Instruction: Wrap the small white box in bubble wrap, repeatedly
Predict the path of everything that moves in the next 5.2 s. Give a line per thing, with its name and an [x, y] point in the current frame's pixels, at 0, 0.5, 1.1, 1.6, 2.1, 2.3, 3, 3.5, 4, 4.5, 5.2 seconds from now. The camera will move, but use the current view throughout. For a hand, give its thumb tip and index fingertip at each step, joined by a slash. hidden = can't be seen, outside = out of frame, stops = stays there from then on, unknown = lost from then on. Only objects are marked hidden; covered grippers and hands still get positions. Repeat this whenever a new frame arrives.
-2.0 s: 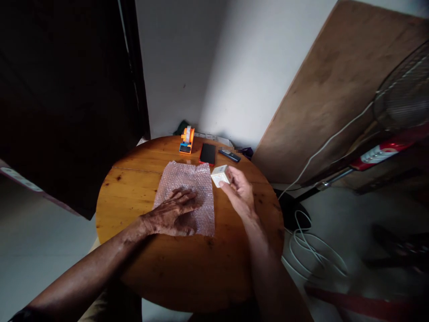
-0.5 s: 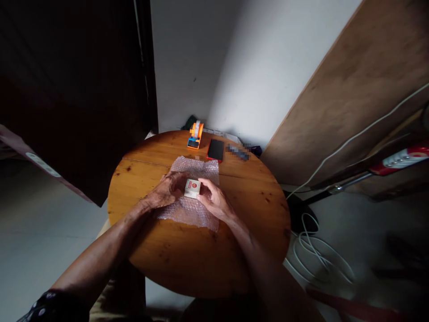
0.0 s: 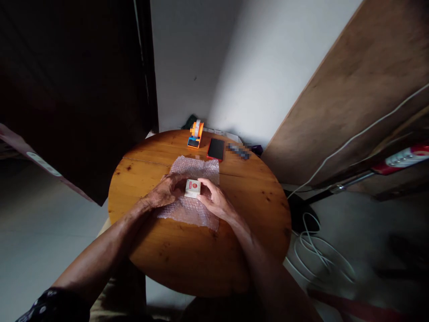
pink bubble wrap sheet: [191, 194] [191, 194] [192, 191] [191, 186] [194, 180] [195, 179] [198, 184] [197, 185] [197, 180] [195, 181] [194, 181]
left hand: [176, 192]/[193, 179] [177, 192]/[193, 179] [175, 182]/[185, 175] [181, 182]/[187, 178] [190, 194]/[190, 192] [190, 188]/[188, 187] [193, 190]/[184, 190] [194, 190]/[189, 183] [192, 189]/[190, 181] [179, 186]/[183, 176] [166, 194]/[163, 190]
right hand: [200, 196]/[195, 181] [203, 195]/[200, 179] [201, 211]/[202, 222] [199, 210]/[199, 219] [207, 190]/[205, 193] [199, 195]/[202, 178] [206, 188]/[213, 195] [208, 189]/[217, 196] [193, 198]/[190, 197] [191, 199]/[187, 194] [187, 197]/[184, 194]

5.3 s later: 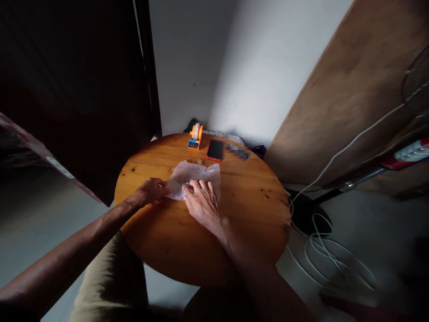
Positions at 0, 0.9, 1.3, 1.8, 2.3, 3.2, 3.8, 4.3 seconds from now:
left hand: [172, 192]/[168, 190] [186, 196]/[193, 197] [192, 192]/[195, 192] [194, 193]/[198, 190] [194, 193]/[198, 189] [191, 193]/[192, 182] [191, 190]/[192, 190] [191, 191]/[192, 192]
right hand: [186, 194]/[184, 191] [196, 198]/[190, 177] [205, 189]/[196, 175] [210, 188]/[216, 176] [209, 185]/[208, 178] [197, 195]/[196, 174] [208, 186]/[202, 174] [201, 173]/[195, 176]

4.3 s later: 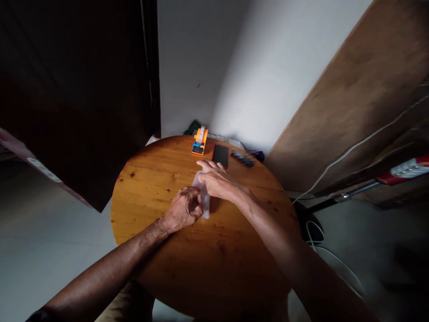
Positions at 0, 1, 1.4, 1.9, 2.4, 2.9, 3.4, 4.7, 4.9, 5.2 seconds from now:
pink bubble wrap sheet: [202, 193] [202, 189] [202, 189] [204, 187] [203, 187] [203, 188] [203, 186] [199, 206] stops
left hand: [198, 203]/[199, 205] [200, 206]/[207, 200] [199, 206]/[208, 200] [199, 206]/[207, 201] [200, 206]/[207, 201] [200, 207]/[207, 200] [200, 206]/[206, 197] [192, 209]/[197, 197] [194, 201]/[194, 202] [191, 197]/[192, 196]
right hand: [207, 182]/[201, 185] [205, 176]/[210, 170] [206, 173]/[207, 172] [217, 175]/[216, 176] [208, 171]/[210, 173] [204, 178]/[208, 169] [205, 176]/[205, 175] [209, 209]/[199, 207] [204, 201]/[200, 200] [199, 204]/[197, 197]

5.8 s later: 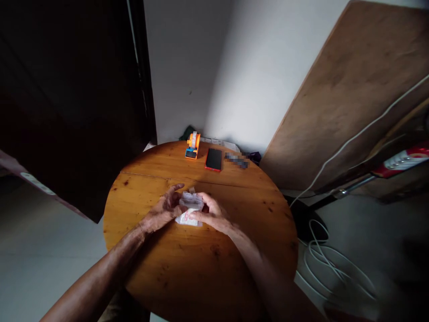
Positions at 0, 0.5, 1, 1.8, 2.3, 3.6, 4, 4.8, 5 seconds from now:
left hand: [188, 207]/[185, 186] [190, 200]/[184, 186] [191, 201]/[185, 185] [190, 199]/[187, 187] [186, 199]/[186, 190] [185, 201]/[182, 189] [186, 201]/[184, 189] [182, 196]/[180, 186] [179, 194]/[177, 185]
right hand: [189, 214]/[188, 199] [193, 206]/[191, 190] [195, 194]/[195, 183] [194, 196]/[192, 198] [193, 216]/[185, 217] [193, 217]/[185, 193] [191, 216]/[185, 192] [195, 209]/[187, 194] [200, 202]/[195, 203]

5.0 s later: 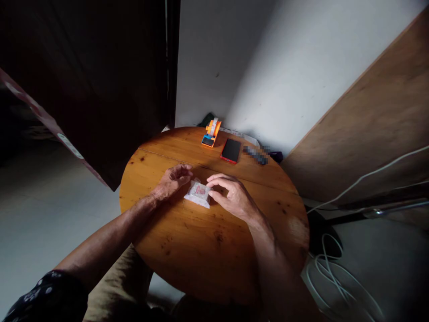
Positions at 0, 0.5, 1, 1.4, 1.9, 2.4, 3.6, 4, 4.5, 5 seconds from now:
small white box: [200, 192] [199, 193] [199, 193] [203, 198] [203, 201] [205, 196] [198, 198] [200, 195] stops
pink bubble wrap sheet: [199, 194] [198, 194] [198, 194] [205, 194] [206, 195] [207, 191] [206, 186] stops
left hand: [193, 177]/[191, 169] [197, 185]/[196, 174] [199, 189]/[200, 176] [202, 199]/[206, 178] [201, 204]/[208, 185] [203, 203]/[206, 185] unknown
right hand: [212, 188]/[208, 188] [204, 194]/[200, 195] [212, 181]/[209, 184] [222, 172]/[217, 170] [220, 174]/[219, 175] [216, 180]/[214, 179] [227, 179]/[224, 184] [227, 182]/[223, 181] [229, 179]/[224, 180] [231, 179]/[227, 180]

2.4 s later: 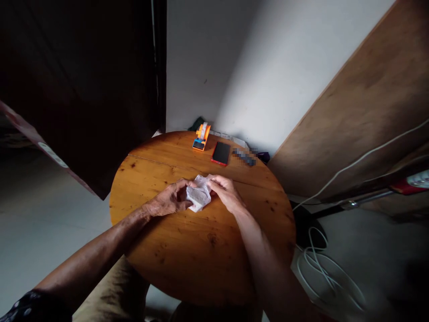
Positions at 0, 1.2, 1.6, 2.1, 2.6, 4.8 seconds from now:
pink bubble wrap sheet: [198, 194] [198, 189] [200, 189] [201, 188] [199, 187] [182, 195]
right hand: [207, 182]/[205, 182] [218, 181]/[215, 186] [218, 183]/[214, 183] [219, 181]/[215, 183] stops

